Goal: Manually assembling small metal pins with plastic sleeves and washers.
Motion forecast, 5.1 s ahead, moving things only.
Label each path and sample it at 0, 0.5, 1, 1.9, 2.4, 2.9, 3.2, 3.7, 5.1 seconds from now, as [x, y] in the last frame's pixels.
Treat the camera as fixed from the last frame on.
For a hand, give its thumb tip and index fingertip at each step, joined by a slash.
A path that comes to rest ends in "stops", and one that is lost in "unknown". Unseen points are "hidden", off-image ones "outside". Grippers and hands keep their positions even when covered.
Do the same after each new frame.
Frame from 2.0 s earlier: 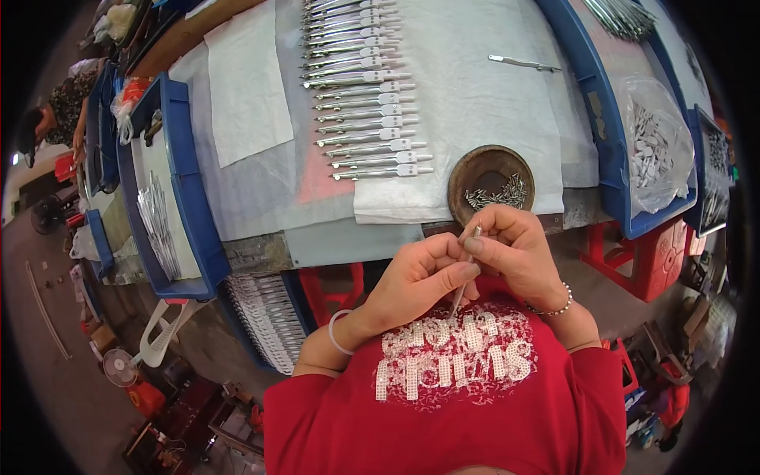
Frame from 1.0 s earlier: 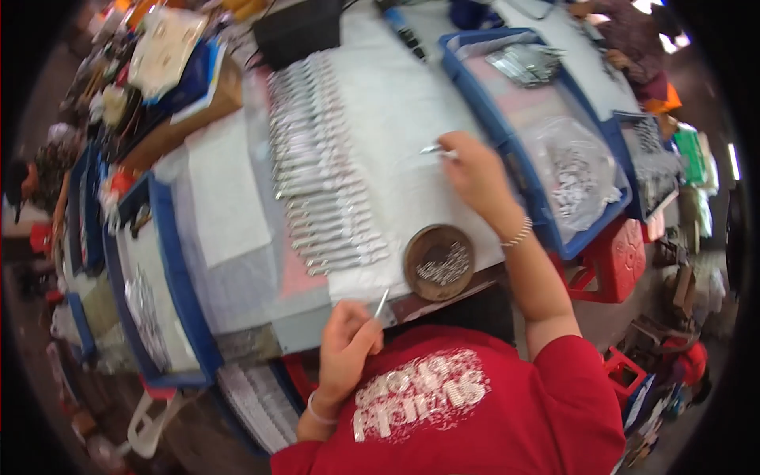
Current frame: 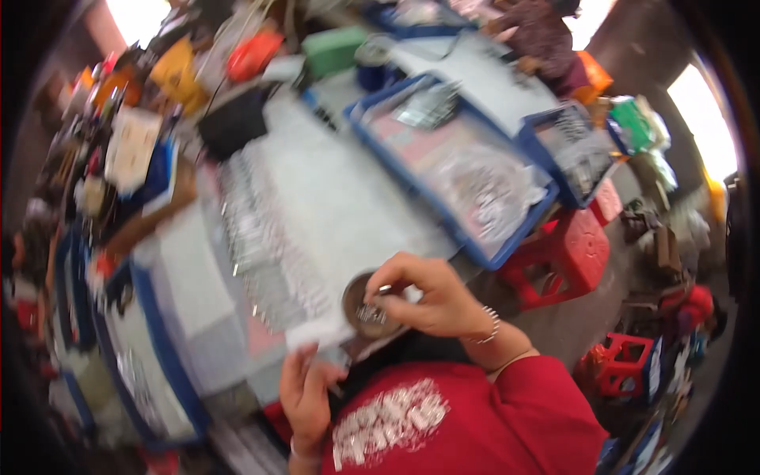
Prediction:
slim silver metal strip: [332, 361] [354, 350] [367, 347] [353, 350] [361, 350] [370, 326] [362, 331] [368, 350] [373, 358]
slim silver metal strip: [392, 291] [355, 358] [362, 346] [350, 345] [358, 347] [357, 331] [353, 332] [358, 347] [364, 362]
left hand: [316, 364]/[316, 348] [358, 362]/[358, 351] [365, 363]/[364, 354] outside [345, 363]/[340, 344] [366, 347]/[364, 327] [361, 351]/[363, 343] [369, 351]/[372, 347] [370, 333]/[370, 339]
right hand: [383, 300]/[376, 293] [366, 347]/[360, 341] [366, 351]/[367, 345] [354, 343]/[362, 340] [368, 323]/[376, 324] [368, 330]/[371, 328] [358, 336]/[361, 333] [365, 337]/[370, 334] [363, 312]/[376, 321]

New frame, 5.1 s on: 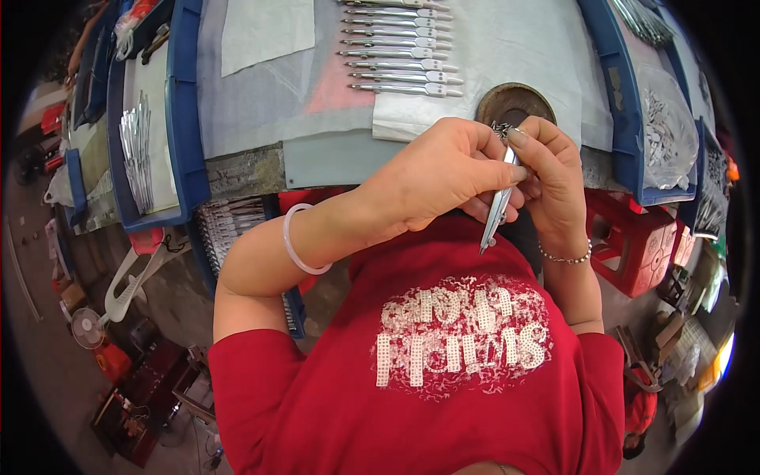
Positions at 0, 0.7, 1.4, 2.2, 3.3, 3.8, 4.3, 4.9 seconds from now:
slim silver metal strip: [498, 202] [523, 200] [444, 109] [456, 114] [460, 207] [482, 204] [479, 215] [475, 208]
slim silver metal strip: [500, 202] [525, 200] [448, 108] [460, 113] [464, 206] [484, 205] [481, 217] [478, 210]
left hand: [524, 165]/[511, 172] [546, 172]/[535, 177] [445, 135]/[448, 125] [452, 142]/[451, 130] [469, 175]/[485, 209] [487, 168]/[496, 202] [477, 176]/[487, 213] [477, 175]/[483, 210]
right hand: [518, 132]/[527, 154] [541, 136]/[546, 154] [440, 118]/[455, 116] [450, 123]/[461, 122] [515, 246]/[510, 240] [568, 247]/[564, 242] [663, 154]/[663, 149] [639, 144]/[640, 144]

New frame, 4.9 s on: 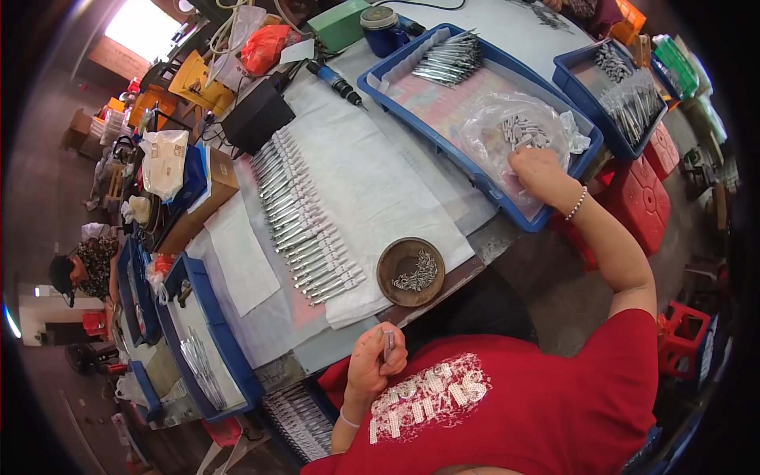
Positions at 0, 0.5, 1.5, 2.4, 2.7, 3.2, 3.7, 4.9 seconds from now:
slim silver metal strip: [387, 346] [392, 344] [395, 349] [384, 352] [388, 355] [388, 352] [388, 351] [365, 347]
slim silver metal strip: [389, 346] [394, 344] [397, 348] [385, 352] [390, 354] [390, 352] [390, 350] [366, 347]
white plastic sleeve: hidden hidden [401, 306] [388, 324] [392, 330] [390, 324] [388, 323] [362, 320]
left hand: [375, 329]/[396, 343] [381, 328]/[400, 342] [388, 320]/[408, 336] [387, 322]/[410, 335] [388, 323]/[410, 328] [387, 319]/[407, 326] [386, 314]/[403, 327] [348, 319]/[372, 328]
right hand: [522, 170]/[523, 169] [523, 170]/[523, 165] [409, 305]/[401, 296] [379, 259]/[376, 276] [363, 270]/[364, 287] [359, 260]/[356, 276] [355, 262]/[354, 278] [415, 269]/[410, 266]

